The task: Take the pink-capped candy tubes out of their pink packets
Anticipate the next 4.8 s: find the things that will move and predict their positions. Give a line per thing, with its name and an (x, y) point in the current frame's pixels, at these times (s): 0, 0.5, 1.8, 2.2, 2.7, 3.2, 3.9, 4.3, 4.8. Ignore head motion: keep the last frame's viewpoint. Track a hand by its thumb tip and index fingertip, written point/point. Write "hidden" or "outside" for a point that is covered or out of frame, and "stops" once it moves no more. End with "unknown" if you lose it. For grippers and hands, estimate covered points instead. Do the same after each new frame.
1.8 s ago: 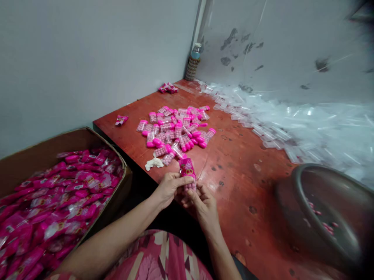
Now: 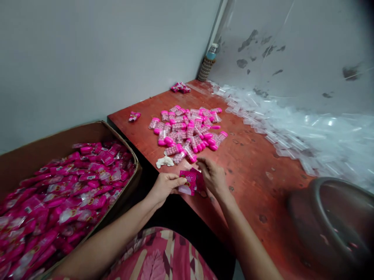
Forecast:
pink printed packet: (188, 181) (176, 173) (201, 166) (204, 169) (197, 167) (189, 168) hidden hidden hidden
pink-capped candy tube: (189, 153) (197, 157) (206, 183) (205, 183) (199, 185) (194, 185) hidden hidden hidden
left hand: (187, 179)/(187, 183) (174, 169)/(175, 172) (206, 174)/(205, 175) (207, 178)/(204, 184) (201, 177)/(202, 181) (196, 178)/(197, 184) (195, 185)/(195, 170) (196, 182)/(202, 176) (201, 179)/(201, 183)
right hand: (199, 164)/(194, 159) (202, 157)/(197, 152) (204, 187)/(206, 186) (205, 186)/(206, 186) (204, 192)/(205, 185) (197, 195)/(199, 186) (214, 185)/(213, 185) (208, 181)/(211, 176) (213, 172)/(213, 170)

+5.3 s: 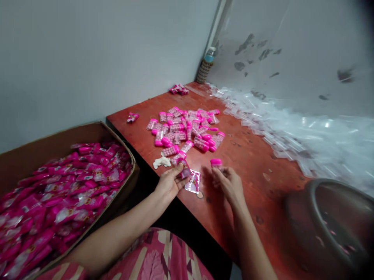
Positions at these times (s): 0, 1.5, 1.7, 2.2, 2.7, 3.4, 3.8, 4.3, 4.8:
pink printed packet: (184, 170) (195, 166) (195, 167) (200, 169) (195, 166) (150, 155) hidden hidden hidden
pink-capped candy tube: (216, 167) (196, 185) (197, 184) (200, 188) (198, 183) (159, 162) hidden hidden hidden
pink printed packet: (193, 182) (193, 182) (193, 182) (193, 182) (193, 182) (193, 182) (194, 180) (201, 174) (188, 176)
left hand: (182, 164)/(182, 166) (201, 174)/(198, 178) (202, 174)/(198, 180) (204, 181)/(203, 185) (200, 176)/(201, 179) (159, 170)/(165, 166) (195, 184)/(198, 175) (196, 181)/(199, 170) (190, 176)/(188, 182)
right hand: (212, 167)/(215, 171) (197, 186)/(197, 187) (196, 186)/(196, 185) (201, 186)/(200, 188) (200, 189)/(201, 184) (193, 184)/(196, 180) (209, 185)/(207, 187) (203, 177)/(205, 172) (205, 155)/(207, 152)

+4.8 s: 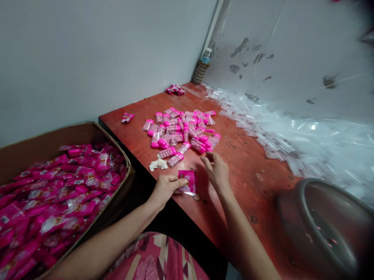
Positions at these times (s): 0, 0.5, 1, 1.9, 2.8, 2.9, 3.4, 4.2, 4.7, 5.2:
pink printed packet: (186, 180) (178, 175) (180, 174) (190, 170) (192, 177) (186, 175) hidden hidden hidden hidden
pink-capped candy tube: hidden (212, 173) (213, 169) (193, 185) (195, 192) (191, 190) hidden hidden hidden hidden
pink printed packet: hidden (190, 183) (190, 183) hidden hidden hidden (192, 184) (190, 177) (176, 173) (169, 166)
left hand: (188, 180)/(186, 186) (180, 174)/(180, 178) (180, 172)/(179, 174) (190, 170)/(191, 177) (197, 188)/(198, 192) (190, 188)/(191, 192) (194, 188)/(197, 179) (191, 178)/(191, 184) (176, 171)/(175, 174) (165, 163)/(165, 164)
right hand: (202, 158)/(204, 155) (213, 166)/(206, 164) (213, 172)/(216, 172) (191, 191)/(190, 191) (194, 194)/(198, 187) (191, 192)/(195, 186) (207, 189)/(206, 189) (198, 175)/(197, 174) (199, 146)/(191, 142) (194, 156)/(199, 155)

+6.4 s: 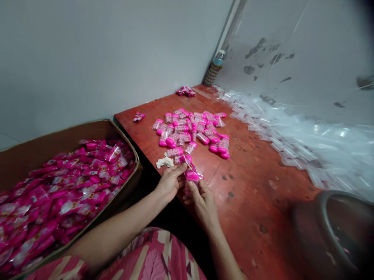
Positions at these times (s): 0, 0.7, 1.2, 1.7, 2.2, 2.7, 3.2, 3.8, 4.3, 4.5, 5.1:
pink printed packet: (187, 164) (194, 168) (186, 173) hidden hidden hidden hidden hidden hidden hidden hidden
pink printed packet: hidden hidden hidden (197, 182) (202, 178) (195, 179) (185, 172) (190, 167) (193, 166) (196, 166) (198, 169)
pink-capped candy tube: hidden hidden hidden hidden hidden hidden (217, 155) (202, 184) stops
left hand: (187, 164)/(187, 168) (198, 177)/(197, 183) (190, 183)/(192, 184) (198, 186)/(200, 177) (198, 184)/(204, 176) (198, 177)/(197, 180) (187, 168)/(187, 172) (189, 165)/(187, 166) (194, 166)/(193, 170) (199, 170)/(198, 174) (203, 177)/(203, 179)
right hand: (190, 183)/(189, 185) (195, 183)/(193, 184) (192, 187)/(197, 182) (215, 185)/(213, 185) (208, 180)/(211, 175) (227, 155)/(222, 151) (221, 158)/(223, 154) (200, 189)/(200, 188) (198, 188)/(198, 188) (199, 188)/(198, 189) (199, 191)/(202, 192)

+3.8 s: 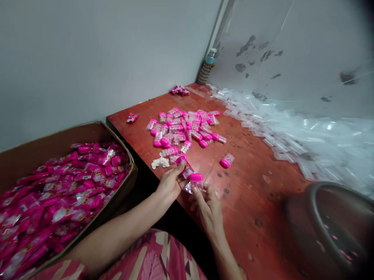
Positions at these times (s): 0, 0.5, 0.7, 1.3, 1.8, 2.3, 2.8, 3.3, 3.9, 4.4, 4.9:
pink printed packet: (185, 166) (187, 166) (190, 166) (192, 169) (188, 168) hidden hidden hidden hidden hidden hidden
pink printed packet: (191, 181) (191, 181) (191, 181) (191, 181) (191, 181) (191, 181) (193, 182) (193, 182) (196, 175) (186, 174) (193, 168)
pink-capped candy tube: (227, 160) (227, 160) (227, 160) (227, 160) (227, 160) (227, 160) (227, 160) (227, 160) (227, 160) (228, 164) (201, 186)
left hand: (183, 164)/(182, 166) (188, 166)/(187, 170) (193, 170)/(192, 173) (197, 176)/(197, 178) (197, 179)/(197, 180) (141, 167)/(152, 160) (192, 182)/(195, 179) (193, 182)/(195, 178) (196, 180)/(199, 186) (189, 170)/(187, 174) (192, 166)/(191, 169)
right hand: (194, 188)/(195, 187) (193, 187)/(193, 187) (194, 187)/(193, 188) (194, 191)/(197, 191) (199, 192)/(200, 185) (207, 182)/(207, 183) (208, 185)/(206, 187) (206, 186)/(205, 186) (205, 177)/(205, 172) (232, 168)/(229, 164) (198, 191)/(199, 191)

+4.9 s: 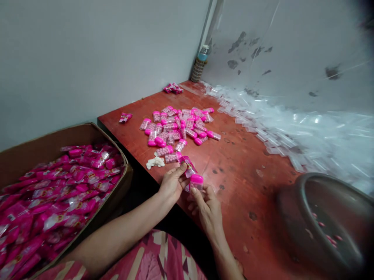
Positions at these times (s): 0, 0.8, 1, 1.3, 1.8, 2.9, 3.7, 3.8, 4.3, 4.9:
pink printed packet: (188, 166) (196, 169) (198, 170) (200, 172) (191, 168) hidden hidden hidden hidden hidden
pink printed packet: hidden hidden hidden hidden hidden (189, 180) (182, 177) (179, 174) (170, 164) (186, 165)
pink-capped candy tube: hidden hidden hidden hidden (200, 141) (200, 141) (199, 139) (198, 139) (195, 168) (191, 182)
left hand: (187, 164)/(186, 167) (200, 177)/(198, 182) (201, 180)/(200, 183) (202, 183)/(202, 188) (195, 179)/(196, 183) (187, 181)/(192, 176) (183, 173)/(183, 177) (180, 171)/(180, 175) (170, 159)/(169, 162) (190, 169)/(190, 169)
right hand: (194, 189)/(195, 188) (196, 188)/(195, 189) (196, 188)/(197, 189) (199, 189)/(199, 192) (197, 195)/(198, 188) (202, 184)/(202, 183) (205, 141)/(199, 138) (204, 138)/(199, 136) (197, 174)/(194, 179) (190, 188)/(187, 191)

